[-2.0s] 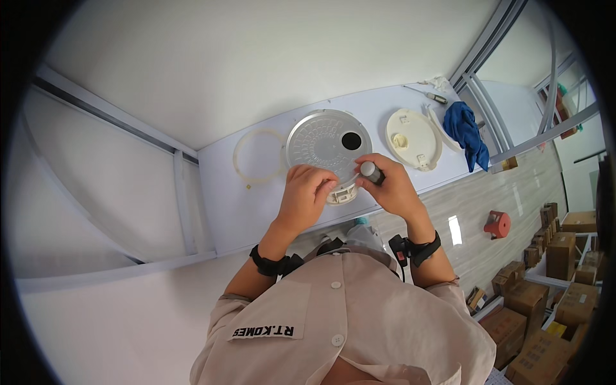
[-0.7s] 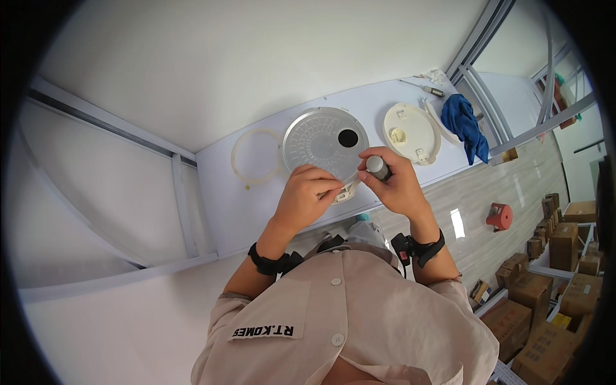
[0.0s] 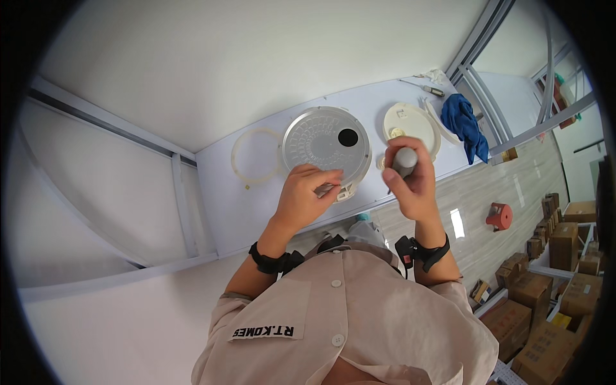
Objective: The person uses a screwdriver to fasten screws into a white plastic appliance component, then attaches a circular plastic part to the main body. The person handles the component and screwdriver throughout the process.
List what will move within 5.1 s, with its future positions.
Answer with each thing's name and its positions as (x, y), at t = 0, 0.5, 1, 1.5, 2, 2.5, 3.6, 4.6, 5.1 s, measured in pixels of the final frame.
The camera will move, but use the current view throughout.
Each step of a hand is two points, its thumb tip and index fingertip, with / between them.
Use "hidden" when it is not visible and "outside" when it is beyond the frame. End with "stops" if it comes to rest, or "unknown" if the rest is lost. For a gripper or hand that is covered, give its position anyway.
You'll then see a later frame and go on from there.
gray-handled screwdriver with black shaft: (402, 167) (392, 162) (377, 158) (356, 156) (352, 156) (346, 171) (358, 176) (359, 174) (351, 170)
right hand: (381, 174)/(389, 143) (393, 171)/(413, 116) (369, 164)/(386, 110) (353, 172)/(352, 113) (348, 169)/(343, 123) (348, 185)/(335, 147) (347, 187)/(351, 138) (348, 201)/(362, 132) (337, 193)/(346, 139)

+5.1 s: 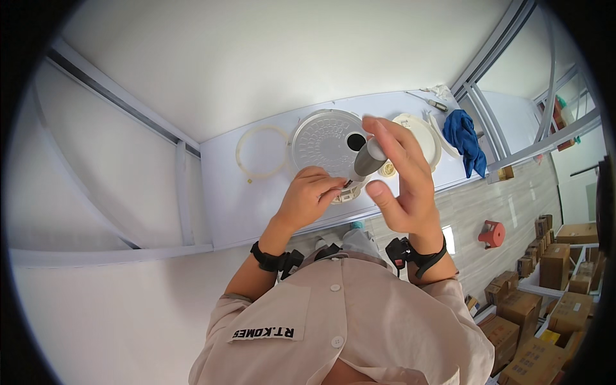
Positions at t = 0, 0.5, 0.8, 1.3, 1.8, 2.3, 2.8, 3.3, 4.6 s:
gray-handled screwdriver with black shaft: (366, 163) (364, 159) (371, 159) (362, 159) (359, 157) (361, 158) (366, 162) (420, 165) (390, 181)
left hand: (339, 191)/(343, 183) (340, 190)/(342, 181) (340, 188)/(343, 179) (340, 188)/(343, 180) (340, 188)/(342, 181) (338, 187)/(338, 182) (340, 186)/(339, 179) (333, 183)/(333, 180) (363, 209)/(368, 198)
right hand: (350, 184)/(364, 133) (363, 169)/(368, 118) (360, 169)/(373, 125) (357, 173)/(358, 136) (353, 169)/(350, 143) (344, 178)/(362, 122) (349, 187)/(377, 120) (421, 166)/(447, 120) (380, 187)/(409, 176)

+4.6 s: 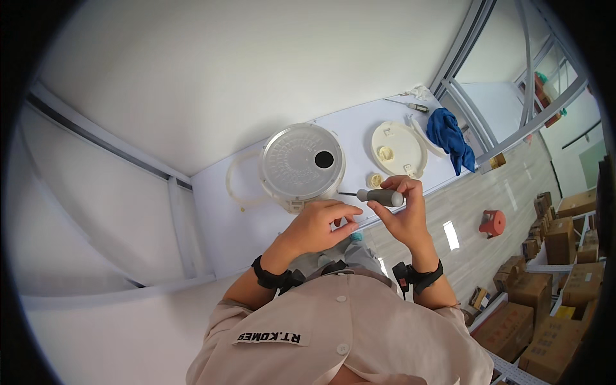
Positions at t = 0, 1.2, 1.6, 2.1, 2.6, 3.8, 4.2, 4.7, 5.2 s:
gray-handled screwdriver with black shaft: (374, 196) (360, 195) (357, 191) (357, 186) (364, 191) stops
round white plastic lid: (398, 150) (398, 150) (398, 150) (398, 150) (403, 149) (409, 145) (427, 131) (443, 145) (409, 152)
curved white plastic handle: (424, 140) (424, 140) (424, 140) (424, 140) (424, 140) (418, 138) (428, 123) (439, 132) (438, 137)
left hand: (354, 226)/(357, 214) (363, 222)/(361, 192) (355, 221)/(358, 195) (357, 217)/(358, 191) (382, 194)/(383, 184) (406, 176)/(408, 174) (431, 171)/(420, 176) (449, 188)/(438, 171) (398, 190)/(383, 174)
right hand: (368, 201)/(395, 187) (360, 209)/(363, 196) (356, 206)/(361, 196) (361, 201)/(365, 192) (413, 172)/(415, 166) (427, 161)/(425, 149) (435, 149)/(427, 142) (441, 153)/(429, 139) (438, 169)/(427, 149)

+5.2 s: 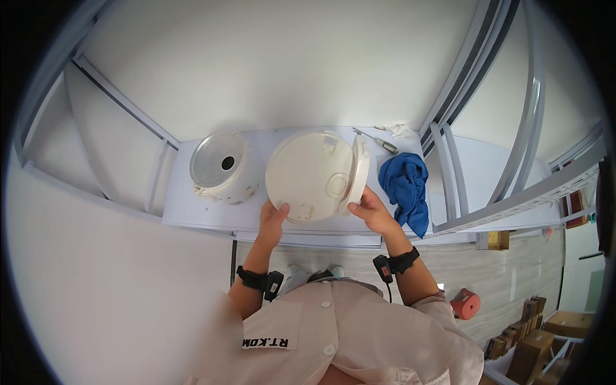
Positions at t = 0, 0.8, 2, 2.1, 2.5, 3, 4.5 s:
round white plastic lid: (310, 176) (327, 179) (343, 183) (342, 184) (340, 180) (343, 181) (344, 172)
left hand: (289, 207)/(286, 188) (319, 207)/(319, 191) (341, 216)/(342, 198) (341, 217)/(340, 198) (334, 218)/(332, 196) (335, 221)/(334, 195) (336, 212)/(321, 176)
right hand: (347, 206)/(343, 182) (362, 209)/(360, 189) (360, 196)/(370, 165) (359, 196)/(369, 166) (359, 201)/(369, 169) (354, 199)/(366, 165) (347, 198)/(383, 170)

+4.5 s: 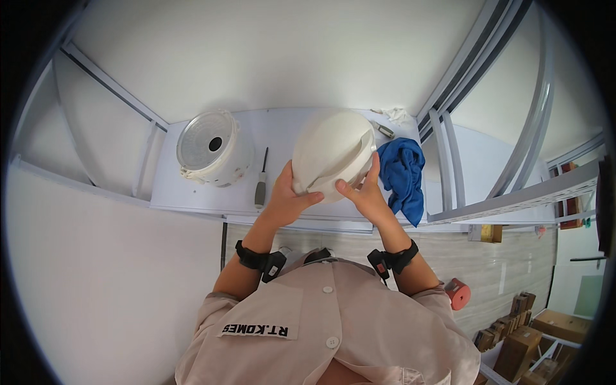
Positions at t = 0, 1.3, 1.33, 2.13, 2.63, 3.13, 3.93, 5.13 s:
gray-handled screwdriver with black shaft: (261, 183) (261, 183) (261, 183) (261, 183) (261, 183) (263, 181) (256, 186) (380, 203)
round white plastic lid: (333, 154) (331, 186) (333, 187) (335, 184) (344, 179) (350, 179) (342, 179) (343, 179)
left hand: (323, 195)/(309, 158) (313, 215)/(327, 208) (315, 216)/(329, 210) (326, 217)/(340, 212) (333, 218)/(340, 197) (272, 191)/(261, 180) (258, 199)/(250, 193) (295, 181)/(294, 177)
right hand: (335, 181)/(373, 153) (373, 174)/(363, 167) (370, 176)/(362, 170) (357, 187)/(364, 177) (367, 191)/(378, 178) (372, 193)/(382, 180) (366, 199)/(383, 180) (365, 213)/(378, 197)

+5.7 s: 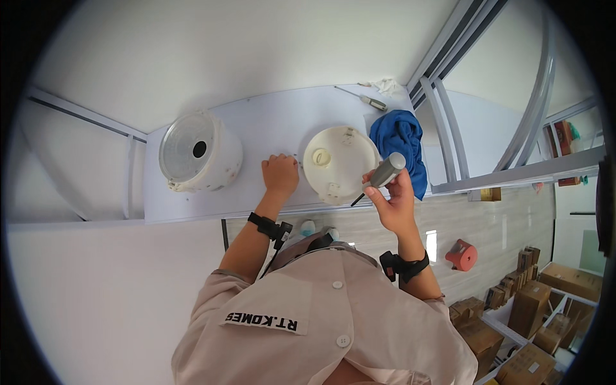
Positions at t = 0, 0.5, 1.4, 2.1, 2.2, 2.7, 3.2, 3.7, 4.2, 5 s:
gray-handled screwdriver with black shaft: (382, 176) (365, 166) (374, 179) (376, 180) (378, 179) (378, 177) (366, 176) stops
left hand: (294, 165)/(293, 165) (315, 164)/(313, 162) (336, 191)/(340, 184) (338, 190)/(340, 185) (338, 190)/(340, 185) (337, 190)/(340, 185) (338, 191)/(341, 186) (336, 195)/(340, 183) (335, 208)/(342, 182) (333, 208)/(342, 183)
right hand: (364, 189)/(377, 168) (350, 180)/(362, 157) (359, 188)/(372, 169) (361, 187)/(374, 169) (361, 186)/(375, 168) (362, 184)/(373, 171) (352, 185)/(364, 167) stops

